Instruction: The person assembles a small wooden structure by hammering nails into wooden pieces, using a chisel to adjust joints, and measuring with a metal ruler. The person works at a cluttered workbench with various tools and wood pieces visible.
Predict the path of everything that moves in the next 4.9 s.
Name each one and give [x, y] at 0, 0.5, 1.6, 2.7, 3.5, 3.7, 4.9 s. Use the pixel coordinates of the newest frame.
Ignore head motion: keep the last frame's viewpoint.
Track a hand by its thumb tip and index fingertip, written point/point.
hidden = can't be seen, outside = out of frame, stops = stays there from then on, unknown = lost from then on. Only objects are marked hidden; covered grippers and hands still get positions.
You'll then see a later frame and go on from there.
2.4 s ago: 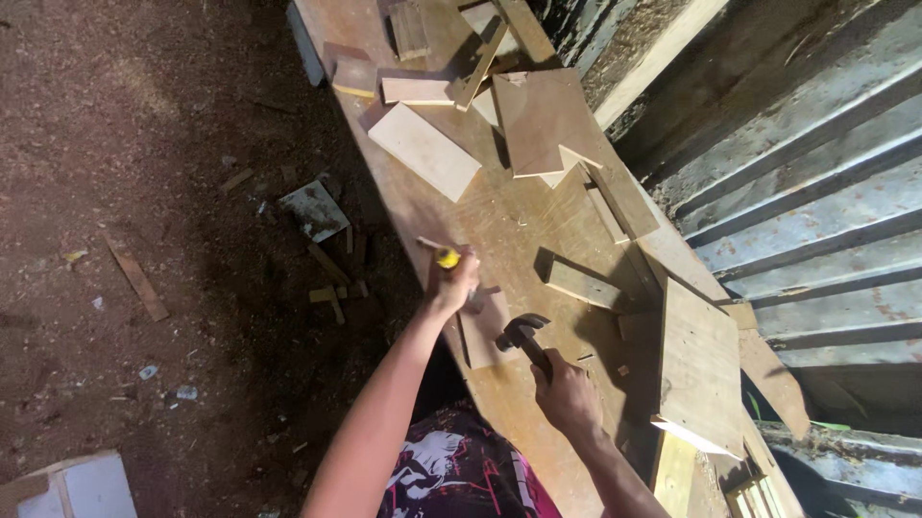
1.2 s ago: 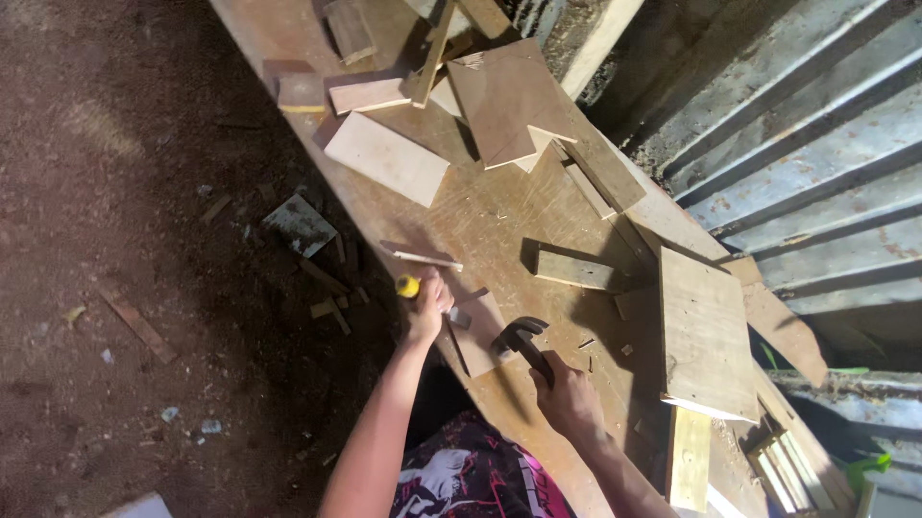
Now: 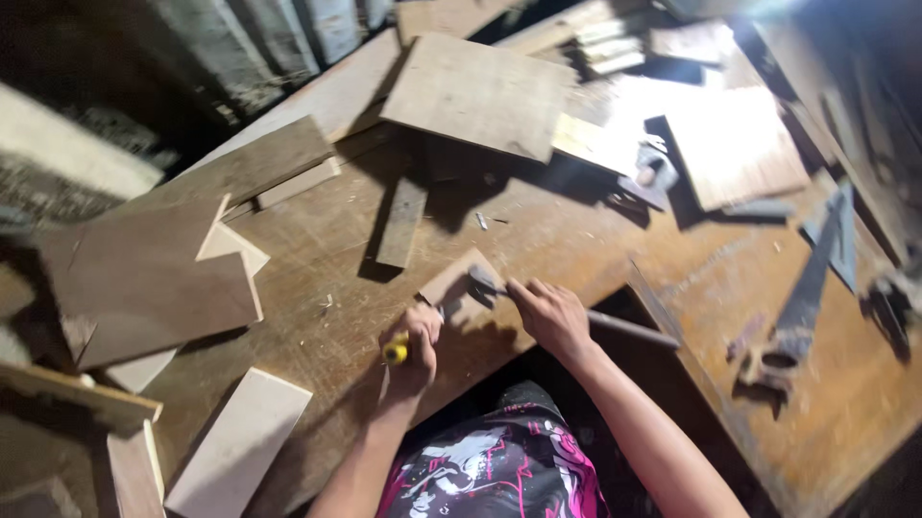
yellow-handled chisel: [409, 338] [425, 307] [394, 307] [345, 315] stops
claw hammer: [565, 311] [539, 317] [576, 263] [649, 248] stops
metal ruler: hidden hidden hidden [623, 113] [623, 113] [579, 142] [572, 203]
plywood panel with yellowish wood block: [480, 96] [480, 96] [480, 96] [480, 96] [453, 102] [454, 99] [457, 82]
left hand: [420, 329]/[426, 337] [445, 315]/[443, 300] [335, 300]/[368, 292] [493, 298]/[442, 247] [487, 308]/[440, 253] [486, 309]/[440, 260] [493, 308]/[443, 262]
right hand: [515, 298]/[508, 282] [512, 292]/[515, 265] [535, 254]/[533, 227] [555, 184]/[554, 182] [542, 190]/[542, 189] [551, 180]/[539, 173] [588, 229]/[596, 225]

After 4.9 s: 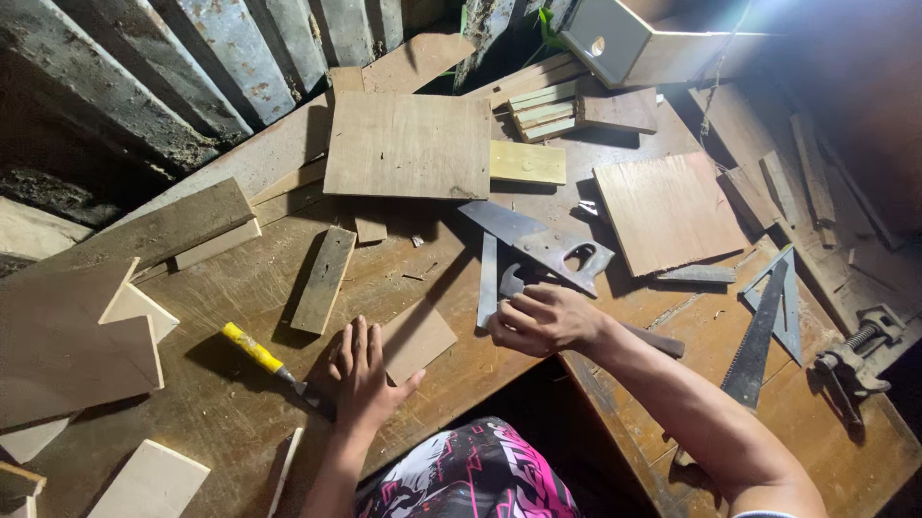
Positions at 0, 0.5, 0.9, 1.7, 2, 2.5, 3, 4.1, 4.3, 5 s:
small plywood piece: [416, 341] [416, 341] [394, 365] [407, 368] [399, 367] [398, 364] [398, 366] [394, 360] stops
metal ruler: [488, 288] [409, 381] [344, 383] [364, 389] [375, 392] [368, 385] [369, 386] [369, 380] stops
left hand: [421, 378]/[374, 328] [391, 373]/[408, 364] [346, 389]/[348, 377] [364, 389]/[362, 375] [375, 391]/[370, 376] [371, 386]/[363, 371] [386, 369]/[384, 340] [372, 404]/[387, 311] [369, 402]/[384, 310] [366, 399]/[380, 307]
right hand: [496, 319]/[502, 316] [428, 463]/[412, 461] [416, 382]/[392, 339] [408, 378]/[449, 361] [409, 361]/[433, 360] [409, 355]/[429, 354] [408, 355]/[428, 354] stops

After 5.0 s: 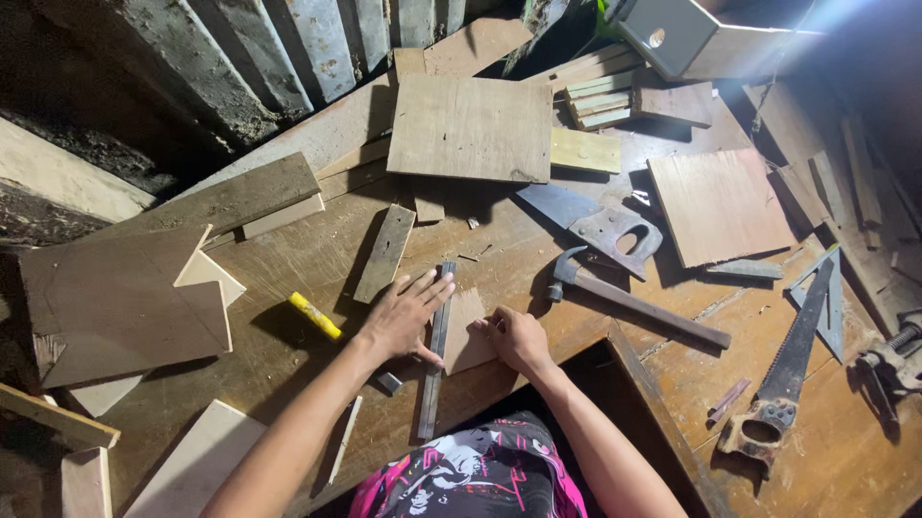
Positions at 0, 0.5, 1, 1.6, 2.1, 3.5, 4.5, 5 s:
small dark nail: [467, 258] [467, 258] [467, 258] [469, 262] [481, 274] [460, 308] [455, 319] [452, 326]
left hand: [439, 374]/[453, 283] [433, 374]/[454, 286] [432, 377]/[456, 290] [422, 356]/[442, 294] [417, 340]/[439, 301] [424, 354]/[455, 281] stops
right hand: [475, 326]/[493, 328] [475, 328]/[492, 330] [474, 327]/[491, 333] [473, 277]/[476, 269] [476, 280]/[481, 275] [462, 324]/[456, 303] [454, 324]/[452, 313] [452, 331]/[450, 322]

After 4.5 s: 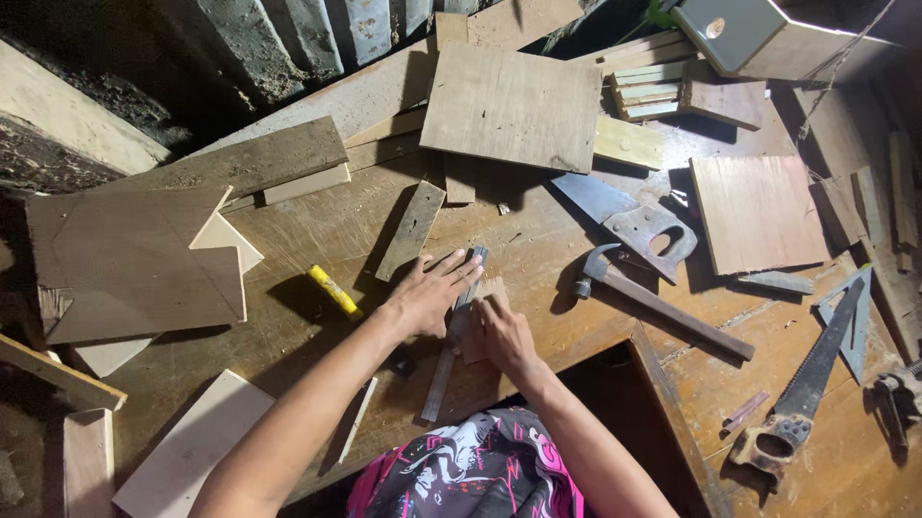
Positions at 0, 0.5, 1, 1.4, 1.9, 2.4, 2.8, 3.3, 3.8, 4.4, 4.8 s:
metal ruler: [454, 334] [453, 332] [450, 335] [452, 336] [449, 338] [451, 337] [451, 340] [453, 344] [450, 339] [456, 360] [489, 345]
small dark nail: [474, 305] [470, 313] [453, 344] [475, 304] [482, 279] [464, 332] [484, 286] hidden hidden hidden hidden
left hand: [441, 339]/[481, 268] [443, 341]/[479, 267] [446, 348]/[477, 267] [441, 342]/[478, 267] [439, 343]/[477, 272] [441, 345]/[479, 271] [442, 349]/[479, 271] [449, 361]/[470, 273] [460, 370]/[434, 364] [472, 374]/[458, 383] [504, 357]/[495, 368]
right hand: [475, 311]/[475, 300] [474, 319]/[472, 309] [463, 350]/[456, 344] [476, 311]/[474, 305] [481, 292]/[481, 286] [468, 339]/[466, 333] [480, 297]/[476, 291] [506, 281]/[506, 277] [525, 285]/[523, 284] [528, 294]/[525, 294] [527, 300]/[523, 302]

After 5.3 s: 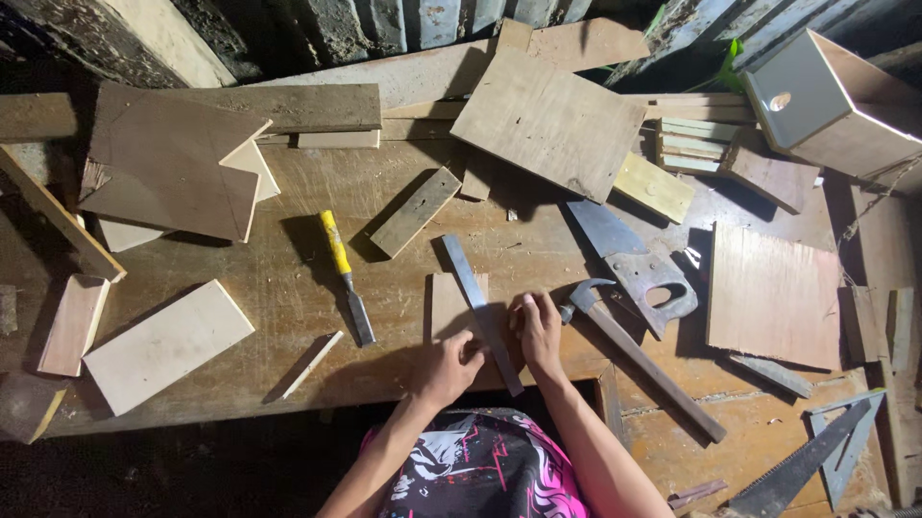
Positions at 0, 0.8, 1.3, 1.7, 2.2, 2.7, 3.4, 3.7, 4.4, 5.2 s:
metal ruler: [483, 315] [485, 314] [480, 321] [481, 317] [468, 333] stops
left hand: [481, 351]/[471, 346] [442, 353]/[430, 327] [440, 352]/[419, 329] [440, 351]/[420, 329] [440, 352]/[420, 328] [440, 352]/[420, 329] [463, 339]/[431, 279] [467, 349]/[442, 265] [456, 298]/[443, 274] [464, 314]/[439, 273]
right hand: [525, 301]/[516, 304] [495, 354]/[501, 355] [505, 354]/[504, 353] [489, 361]/[509, 352] [476, 377]/[495, 369] [476, 372]/[496, 365] [475, 371]/[496, 364] [475, 371]/[496, 362] [480, 370]/[502, 361] [487, 363]/[499, 357]

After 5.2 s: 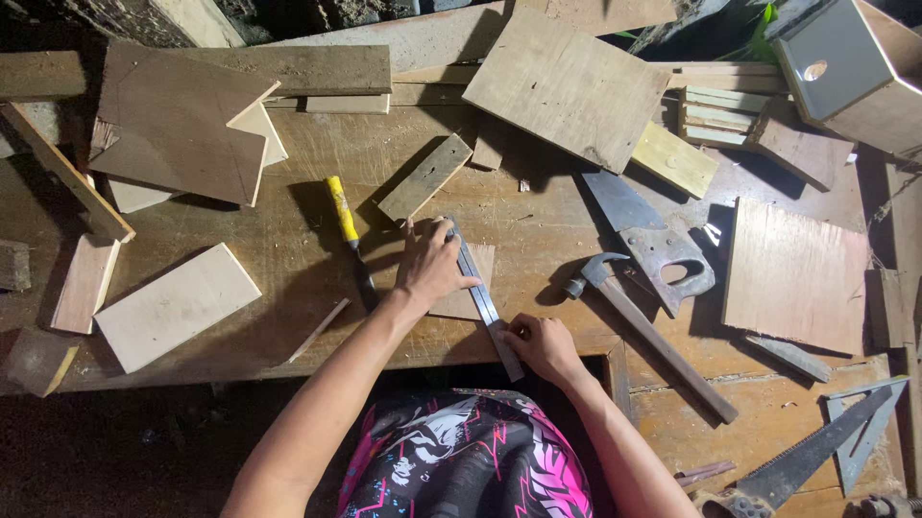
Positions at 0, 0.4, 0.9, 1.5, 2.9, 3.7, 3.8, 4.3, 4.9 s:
metal ruler: [483, 299] [485, 296] [488, 299] [486, 296] [491, 298] [490, 296] [489, 299] [488, 306] [464, 319]
small dark nail: hidden hidden [484, 242] [475, 246] [480, 247] [490, 275] [493, 286] hidden hidden
left hand: [479, 285]/[453, 244] [476, 278]/[459, 232] [488, 287]/[457, 249] [483, 276]/[458, 242] [464, 272]/[464, 239] [452, 269]/[465, 235] [470, 276]/[465, 232] [489, 294]/[460, 240] [452, 327]/[427, 297]
right hand: [502, 334]/[513, 329] [532, 272]/[528, 257] [490, 242]/[485, 232] [481, 261]/[476, 247] [484, 259]/[479, 247] [492, 282]/[499, 279] [495, 294]/[500, 290] [514, 314]/[515, 307] [516, 327]/[507, 312]

